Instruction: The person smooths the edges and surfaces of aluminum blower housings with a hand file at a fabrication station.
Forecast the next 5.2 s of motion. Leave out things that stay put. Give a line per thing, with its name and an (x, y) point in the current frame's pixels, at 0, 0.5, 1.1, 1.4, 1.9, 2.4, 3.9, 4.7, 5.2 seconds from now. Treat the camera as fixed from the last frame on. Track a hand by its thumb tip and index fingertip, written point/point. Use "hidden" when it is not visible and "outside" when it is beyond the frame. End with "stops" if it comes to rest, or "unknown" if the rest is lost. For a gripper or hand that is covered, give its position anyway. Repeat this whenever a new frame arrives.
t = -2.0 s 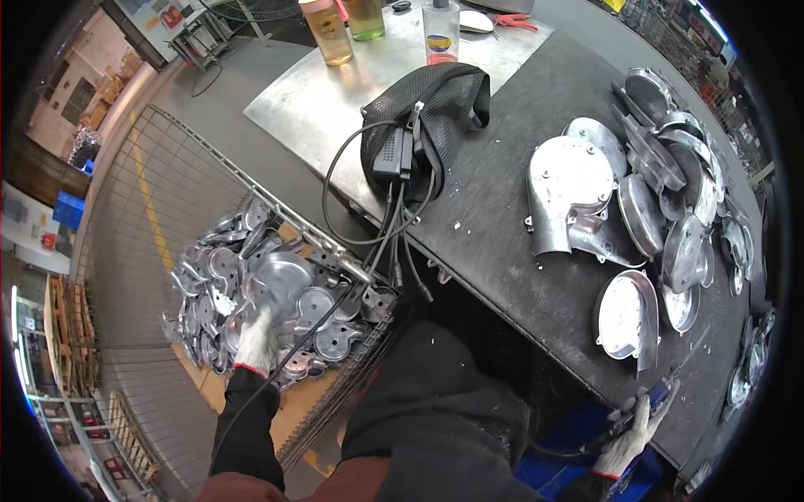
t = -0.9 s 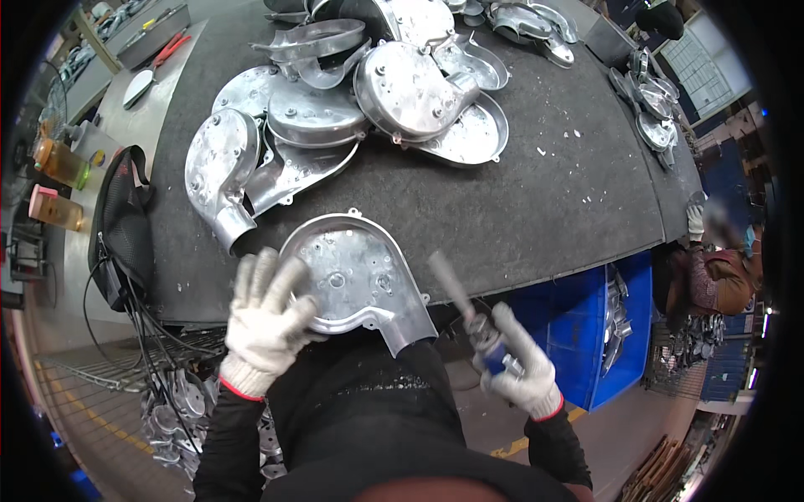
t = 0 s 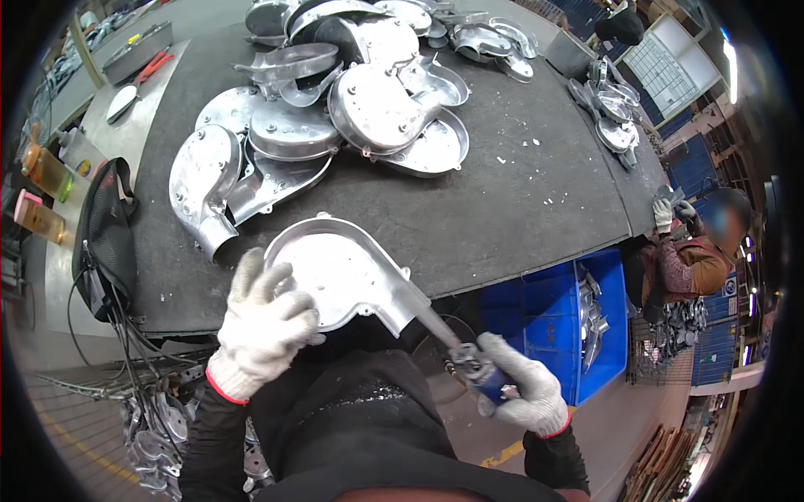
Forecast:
aluminum blower housing: (334, 274) (324, 281) (320, 280) (321, 281) (323, 280) (325, 279) (319, 276) (323, 265) (321, 262)
blue-handled pneumatic file: (479, 371) (450, 385) (439, 400) (440, 382) (443, 354) (447, 365) (418, 344) (419, 340) (417, 306)
left hand: (305, 340)/(315, 320) (313, 348)/(274, 312) (310, 350)/(274, 314) (311, 346)/(275, 315) (314, 351)/(286, 314) (323, 348)/(290, 322) (310, 342)/(280, 307) (304, 341)/(285, 295) (309, 341)/(280, 298)
right hand: (482, 406)/(481, 345) (459, 415)/(449, 377) (442, 424)/(441, 379) (451, 410)/(441, 363) (465, 384)/(442, 335) (467, 397)/(456, 347) (430, 368)/(426, 310) (432, 367)/(419, 310) (432, 330)/(417, 272)

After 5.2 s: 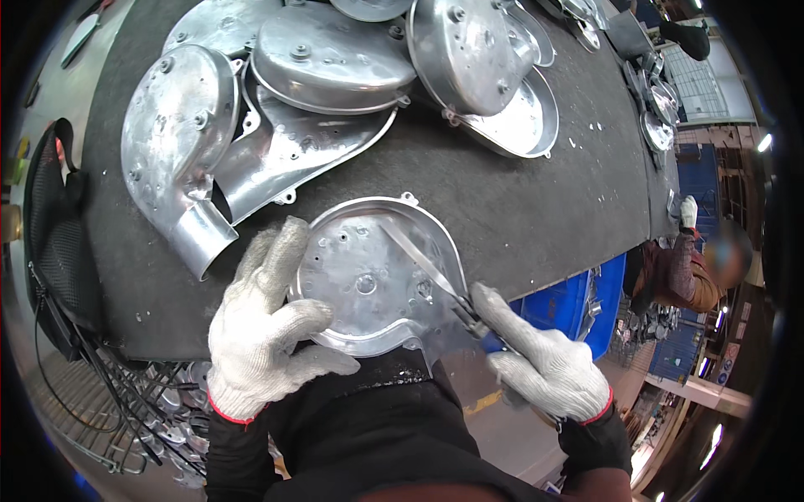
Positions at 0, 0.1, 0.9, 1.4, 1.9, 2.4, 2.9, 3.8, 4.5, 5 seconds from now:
aluminum blower housing: (377, 279) (376, 280) (375, 284) (376, 279) (378, 280) (378, 280) (380, 282) (264, 266) (250, 269) (259, 280)
blue-handled pneumatic file: (484, 331) (481, 331) (466, 334) (475, 353) (451, 341) (470, 356) (488, 339) (426, 392) (424, 396) (408, 379)
left hand: (352, 372)/(313, 319) (349, 373)/(308, 318) (346, 366)/(305, 247) (342, 353)/(300, 243) (345, 353)/(314, 239) (344, 352)/(309, 237) (337, 356)/(300, 249) (230, 303)/(184, 250) (222, 302)/(182, 262) (219, 336)/(184, 290)
right hand: (499, 363)/(486, 287) (499, 368)/(483, 291) (478, 369)/(461, 297) (492, 386)/(474, 321) (478, 379)/(450, 310) (496, 392)/(462, 330) (500, 384)/(481, 315) (433, 431)/(421, 349) (432, 418)/(397, 399) (430, 406)/(400, 333)

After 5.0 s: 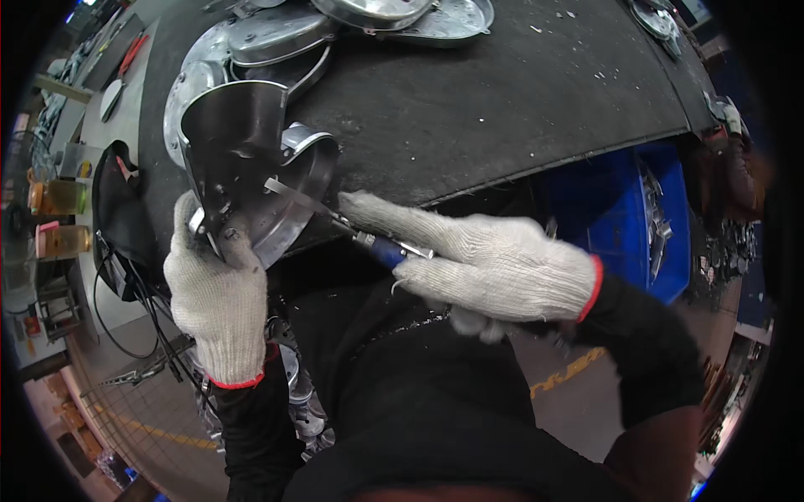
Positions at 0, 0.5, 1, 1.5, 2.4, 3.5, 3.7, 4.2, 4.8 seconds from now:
aluminum blower housing: (251, 179) (244, 184) (236, 190) (227, 202) (231, 201) (262, 175) (233, 186) stops
blue-handled pneumatic file: (383, 248) (378, 263) (393, 253) (384, 279) (384, 293) (487, 285) (445, 286) (422, 251) (367, 192)
left hand: (222, 225)/(197, 191) (227, 216)/(202, 188) (226, 234)/(197, 212) (221, 240)/(203, 225) (227, 227)/(210, 212) (202, 193)/(194, 176) (181, 186)/(166, 149) (195, 208)/(179, 154) (170, 166)/(158, 129)
right hand: (409, 278)/(371, 205) (408, 315)/(389, 193) (417, 281)/(377, 214) (402, 312)/(380, 245) (405, 315)/(394, 258) (488, 336)/(482, 252) (450, 352)/(434, 238) (432, 299)/(406, 208) (387, 239)/(351, 179)

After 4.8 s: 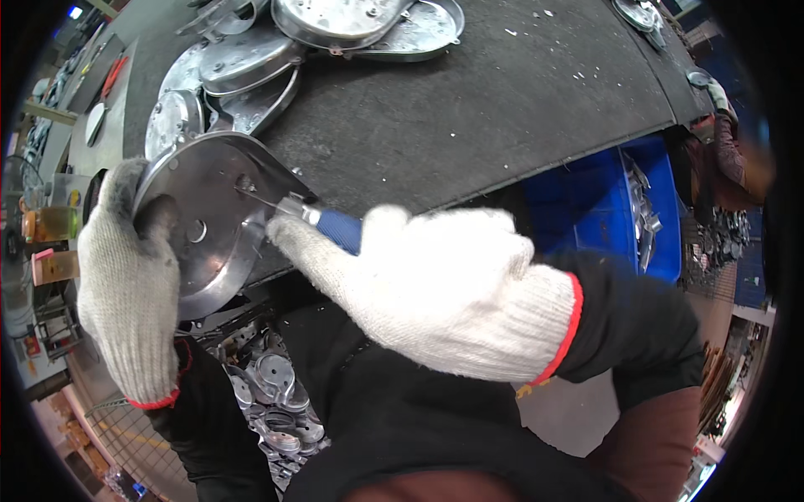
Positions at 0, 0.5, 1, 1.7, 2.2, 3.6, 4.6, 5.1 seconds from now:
aluminum blower housing: (216, 220) (230, 235) (250, 176) (238, 227) (241, 225) (228, 245) (235, 312) (218, 297)
blue-handled pneumatic file: (334, 227) (361, 257) (392, 192) (361, 285) (396, 271) (375, 300) (469, 277) (431, 289)
left hand: (154, 208)/(140, 172) (171, 251)/(151, 193) (158, 188)/(152, 148) (179, 237)/(162, 175) (186, 246)/(170, 182) (183, 280)/(163, 217) (189, 308)/(171, 281) (193, 332)/(164, 306)
right hand: (356, 270)/(318, 216) (373, 275)/(364, 216) (426, 230)/(335, 202) (386, 282)/(351, 239) (417, 292)/(388, 218) (391, 325)/(373, 255) (475, 320)/(471, 224) (441, 331)/(424, 239)

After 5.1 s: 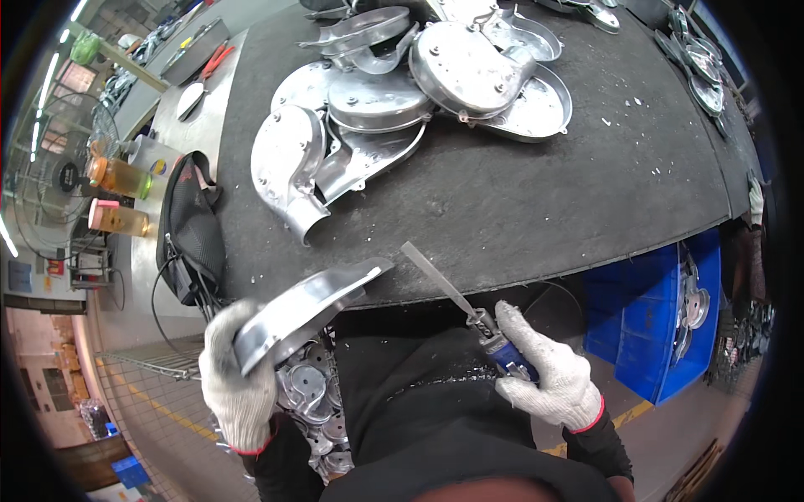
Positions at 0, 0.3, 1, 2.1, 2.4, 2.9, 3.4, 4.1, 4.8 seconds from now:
aluminum blower housing: (301, 314) (312, 336) (317, 344) (323, 339) (324, 336) (317, 335) (338, 336) (336, 339) (331, 320)
blue-handled pneumatic file: (501, 351) (478, 336) (457, 363) (451, 379) (452, 358) (462, 330) (445, 419) (437, 460) (466, 414)
left hand: (265, 337)/(245, 308) (281, 366)/(259, 357) (286, 369)/(265, 361) (282, 377)/(263, 360) (280, 381)/(259, 355) (281, 381)/(261, 355) (301, 394)/(281, 359) (295, 376)/(283, 349) (307, 359)/(285, 328)
right hand: (499, 388)/(507, 308) (487, 363)/(482, 295) (469, 371)/(451, 326) (464, 369)/(429, 338) (460, 382)/(441, 319) (475, 362)/(447, 311) (469, 456)/(434, 406) (465, 480)/(416, 411) (486, 449)/(443, 389)

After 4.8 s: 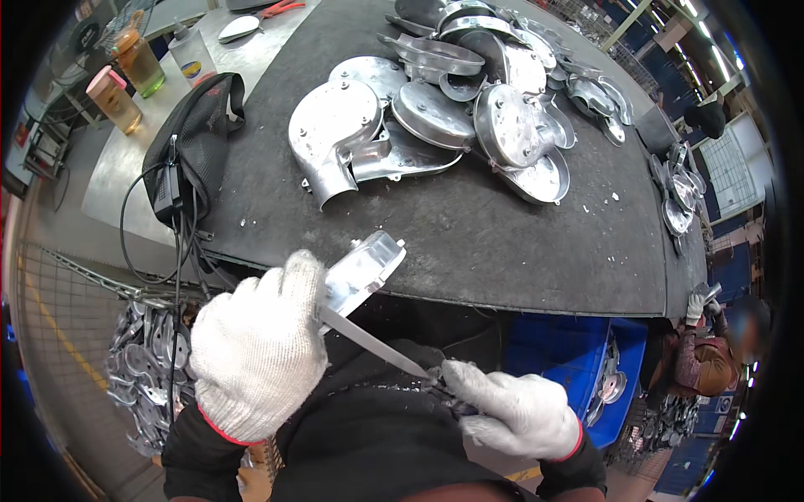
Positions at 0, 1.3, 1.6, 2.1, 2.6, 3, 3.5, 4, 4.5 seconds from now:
aluminum blower housing: (356, 279) (353, 270) (337, 266) (356, 267) (388, 262) (385, 263) (417, 253) (422, 254) (435, 249)
blue-handled pneumatic file: (457, 395) (499, 345) (474, 356) (497, 364) (511, 338) (505, 347) (474, 382) (472, 373) (502, 355)
left hand: (308, 314)/(305, 272) (268, 297)/(281, 263) (268, 304)/(277, 267) (280, 296)/(292, 264) (307, 296)/(322, 257) (301, 305)/(322, 262) (306, 318)/(339, 270) (316, 311)/(347, 273) (331, 299)/(356, 269)
right hand: (466, 434)/(445, 367) (497, 368)/(505, 311) (482, 385)/(472, 321) (527, 366)/(476, 324) (509, 376)/(509, 319) (513, 377)/(508, 310) (483, 404)/(471, 346) (480, 395)/(468, 333) (494, 392)/(482, 343)

